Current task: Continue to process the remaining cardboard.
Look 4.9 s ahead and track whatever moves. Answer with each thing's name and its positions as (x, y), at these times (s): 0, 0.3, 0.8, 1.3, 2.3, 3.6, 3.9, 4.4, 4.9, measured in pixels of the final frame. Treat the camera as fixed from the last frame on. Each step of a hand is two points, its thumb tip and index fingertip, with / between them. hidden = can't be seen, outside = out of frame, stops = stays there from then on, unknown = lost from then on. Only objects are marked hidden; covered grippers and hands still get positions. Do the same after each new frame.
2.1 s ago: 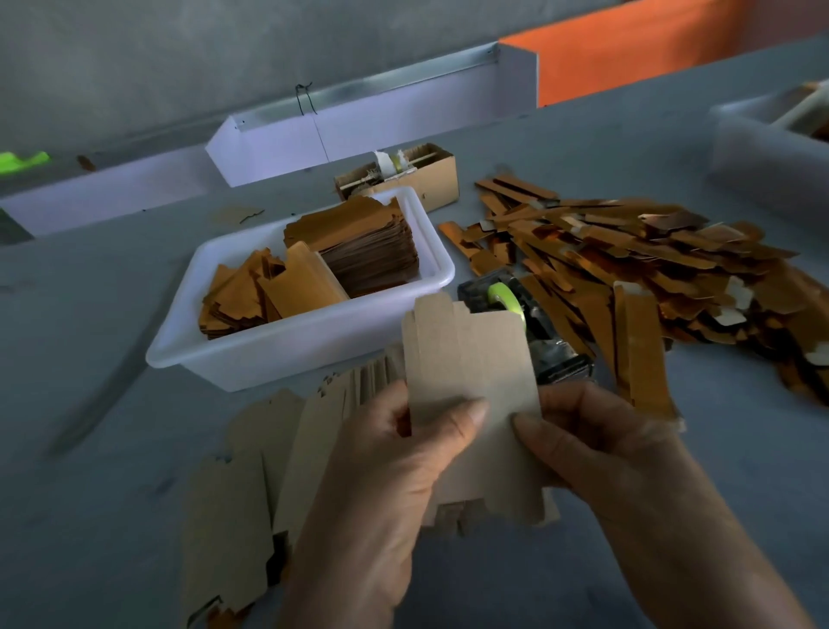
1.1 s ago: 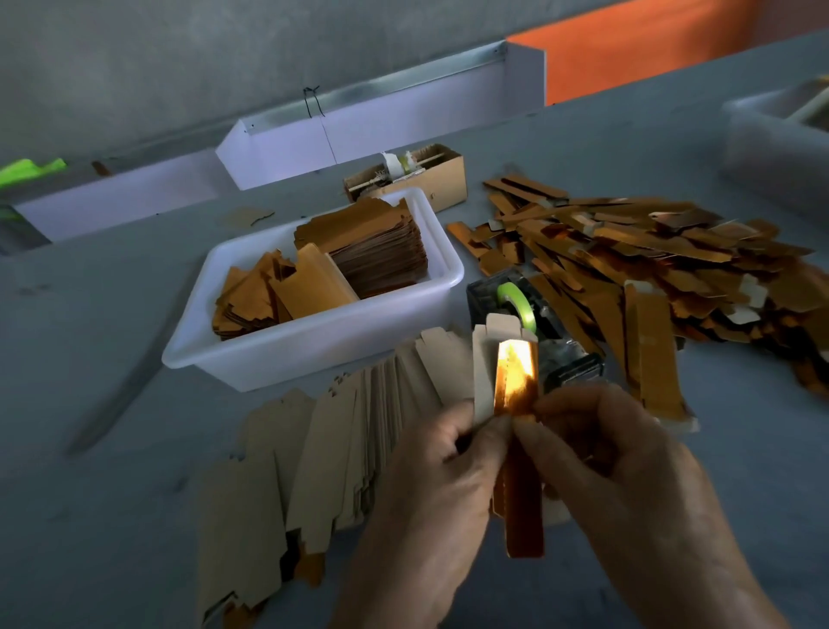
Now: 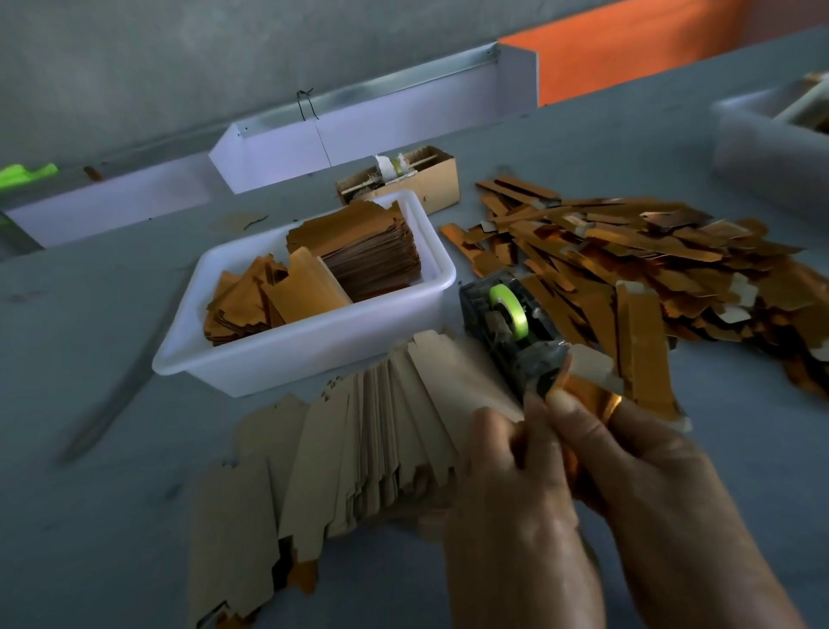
gold foil cardboard box blank: (580, 434) (567, 463) (513, 426) (519, 431) (579, 388) (557, 406) (560, 408) (574, 394) (567, 415)
left hand: (561, 412)/(561, 414) (552, 429)/(553, 447) (489, 392)/(500, 412) (497, 396)/(507, 413) (564, 350)/(563, 357) (549, 391)/(552, 388) (595, 399)/(570, 399) (547, 396)/(568, 407) (545, 399)/(548, 360)
right hand: (556, 414)/(521, 412) (552, 413)/(523, 427) (557, 346)/(551, 354) (546, 346)/(543, 353) (566, 377)/(574, 380) (548, 412)/(542, 345) (545, 406)/(569, 374) (530, 400)/(572, 364) (561, 418)/(539, 369)

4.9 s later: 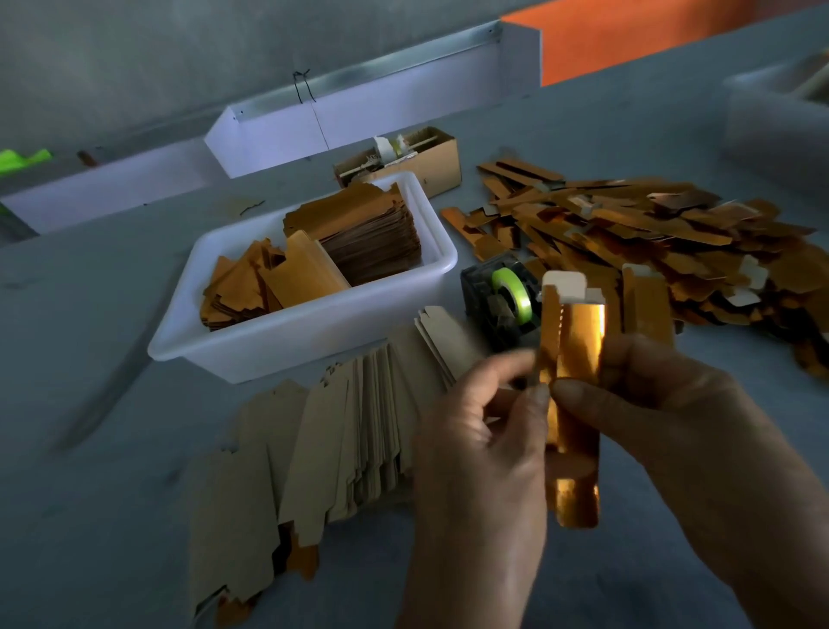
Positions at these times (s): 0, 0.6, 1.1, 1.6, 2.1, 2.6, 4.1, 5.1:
gold foil cardboard box blank: (573, 399) (675, 336) stops
gold foil cardboard box blank: hidden hidden (484, 394) (458, 391) (442, 409) (454, 412) (506, 468) (528, 418)
left hand: (550, 382)/(554, 342) (492, 414)/(456, 356) (487, 431)/(482, 345) (506, 447)/(472, 392) (442, 397)/(371, 345) (473, 420)/(447, 392) (498, 436)/(498, 442) (519, 472)/(518, 403)
right hand: (568, 401)/(545, 352) (664, 341)/(668, 302) (548, 427)/(526, 412) (505, 410)/(523, 397) (501, 421)/(477, 390) (483, 431)/(476, 416) (497, 431)/(474, 404) (503, 399)/(492, 388)

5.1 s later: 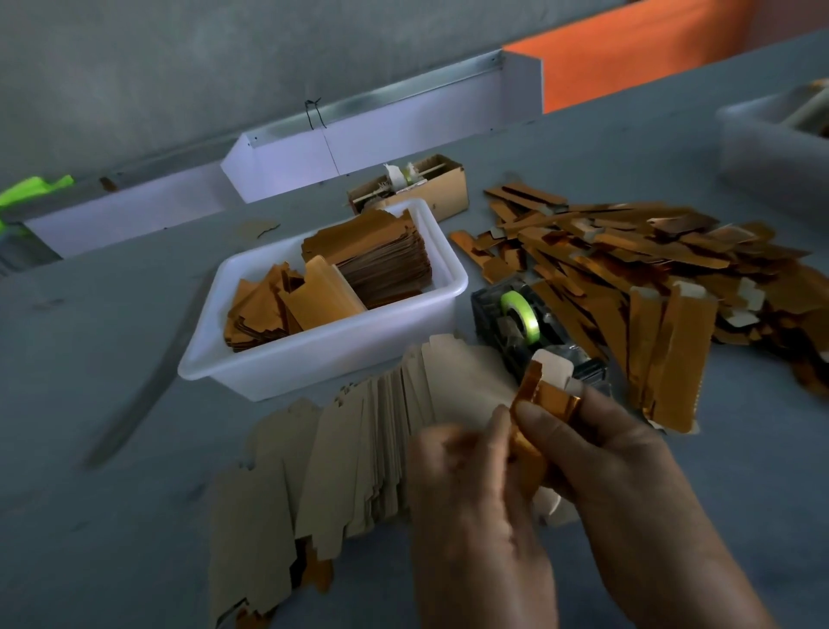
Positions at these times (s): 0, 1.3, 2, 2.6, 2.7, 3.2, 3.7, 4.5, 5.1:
gold foil cardboard box blank: (539, 434) (529, 438) (528, 441) (520, 442) (520, 439) (526, 443) (530, 442) (535, 430) (688, 350)
left hand: (531, 487)/(528, 420) (511, 416)/(522, 426) (510, 419)/(517, 429) (506, 419)/(512, 425) (509, 427)/(518, 424) (523, 428)/(529, 425) (536, 427)/(539, 430) (525, 428)/(521, 410) (519, 516)/(501, 455)
right hand: (515, 417)/(504, 406) (559, 357)/(553, 360) (578, 383)/(579, 395) (591, 410)/(581, 397) (591, 445)/(555, 418) (524, 446)/(521, 372) (520, 439)/(539, 406) (547, 457)/(528, 428) (671, 346)/(691, 314)

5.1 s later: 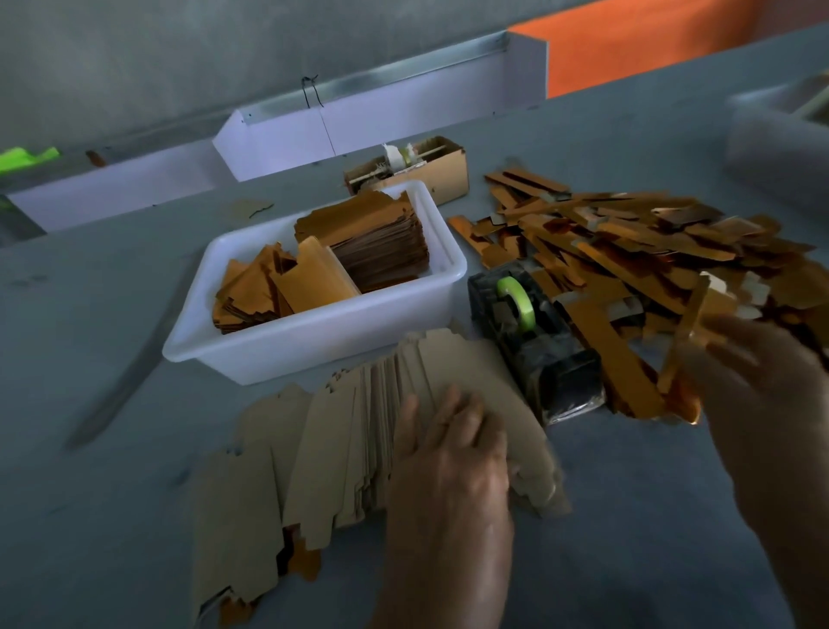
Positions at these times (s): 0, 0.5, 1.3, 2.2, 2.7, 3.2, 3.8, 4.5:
gold foil cardboard box blank: (486, 402) (515, 407) (504, 416) (520, 443) (545, 451) (564, 414) (507, 408) (510, 407)
left hand: (513, 507)/(497, 445) (515, 454)/(512, 418) (514, 417)/(494, 396) (520, 417)/(545, 419) (531, 420)/(522, 402) (547, 436)/(523, 411) (484, 383)/(497, 397) (491, 386)/(500, 396)
right hand: (676, 338)/(698, 306) (566, 414)/(520, 437) (560, 453)/(527, 434) (551, 444)/(550, 416) (550, 425)/(524, 429) (531, 418)/(510, 416) (606, 329)/(599, 338) (564, 324)/(557, 336)

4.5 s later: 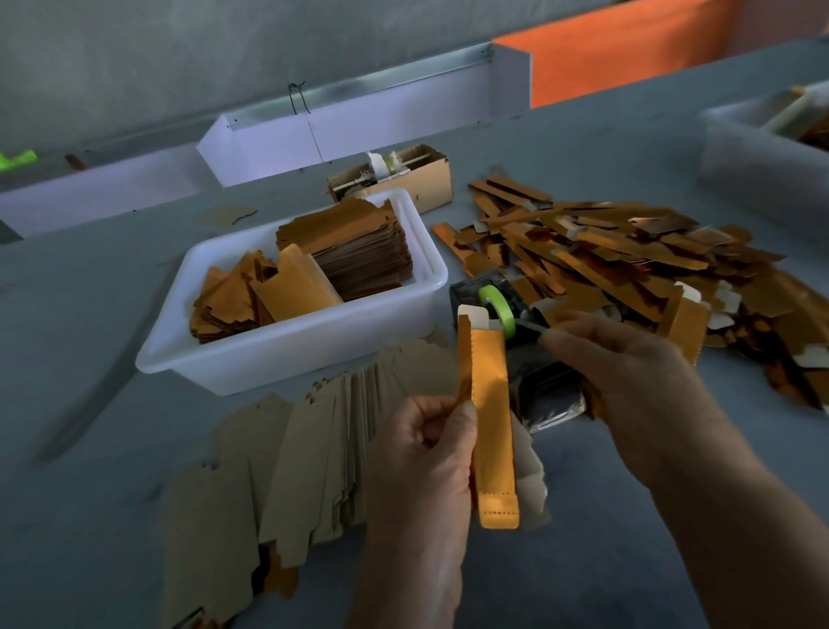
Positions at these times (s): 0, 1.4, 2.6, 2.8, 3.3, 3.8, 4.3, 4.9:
gold foil cardboard box blank: (488, 418) (556, 385) (557, 380) (545, 382) (648, 351) (630, 357) (630, 357) hidden
gold foil cardboard box blank: hidden hidden hidden hidden (462, 410) (450, 425) (433, 407) (464, 420)
left hand: (470, 396)/(479, 406) (542, 368)/(543, 376) (528, 388)/(549, 401) (531, 381)/(545, 385) (515, 422)/(477, 360) (475, 422)/(413, 377) (395, 382)/(327, 310) (437, 411)/(436, 388)
right hand: (542, 333)/(536, 345) (612, 406)/(574, 379) (515, 401)/(577, 371) (557, 412)/(540, 377) (647, 312)/(665, 307) (639, 363)/(647, 337) (610, 397)/(601, 379) (526, 439)/(503, 396)

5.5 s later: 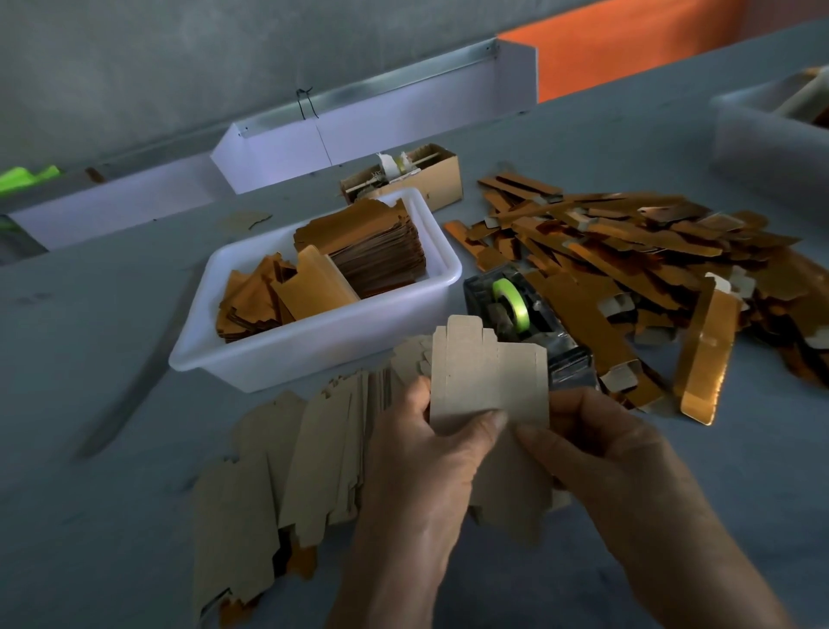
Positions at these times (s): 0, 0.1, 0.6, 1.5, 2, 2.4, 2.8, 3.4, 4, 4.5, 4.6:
gold foil cardboard box blank: (491, 423) (492, 425) (502, 405) (551, 423) (579, 425) (551, 424) (506, 391) (514, 398) (565, 366) (562, 365) (554, 374)
left hand: (509, 411)/(479, 378) (506, 407)/(487, 381) (512, 396)/(527, 423) (529, 468)/(536, 419) (561, 443)/(553, 405) (531, 406)/(543, 420) (493, 378)/(498, 383) (502, 381)/(505, 387) (553, 350)/(553, 357) (549, 350)/(553, 356) (544, 359)/(549, 368)
right hand: (510, 432)/(514, 412) (514, 427)/(529, 418) (511, 421)/(494, 420) (539, 424)/(510, 416) (566, 405)/(539, 425) (599, 346)/(567, 358) (553, 336)/(557, 345) (564, 324)/(564, 330) (567, 369)/(568, 373) (612, 361)/(606, 361) (611, 379)/(604, 362)

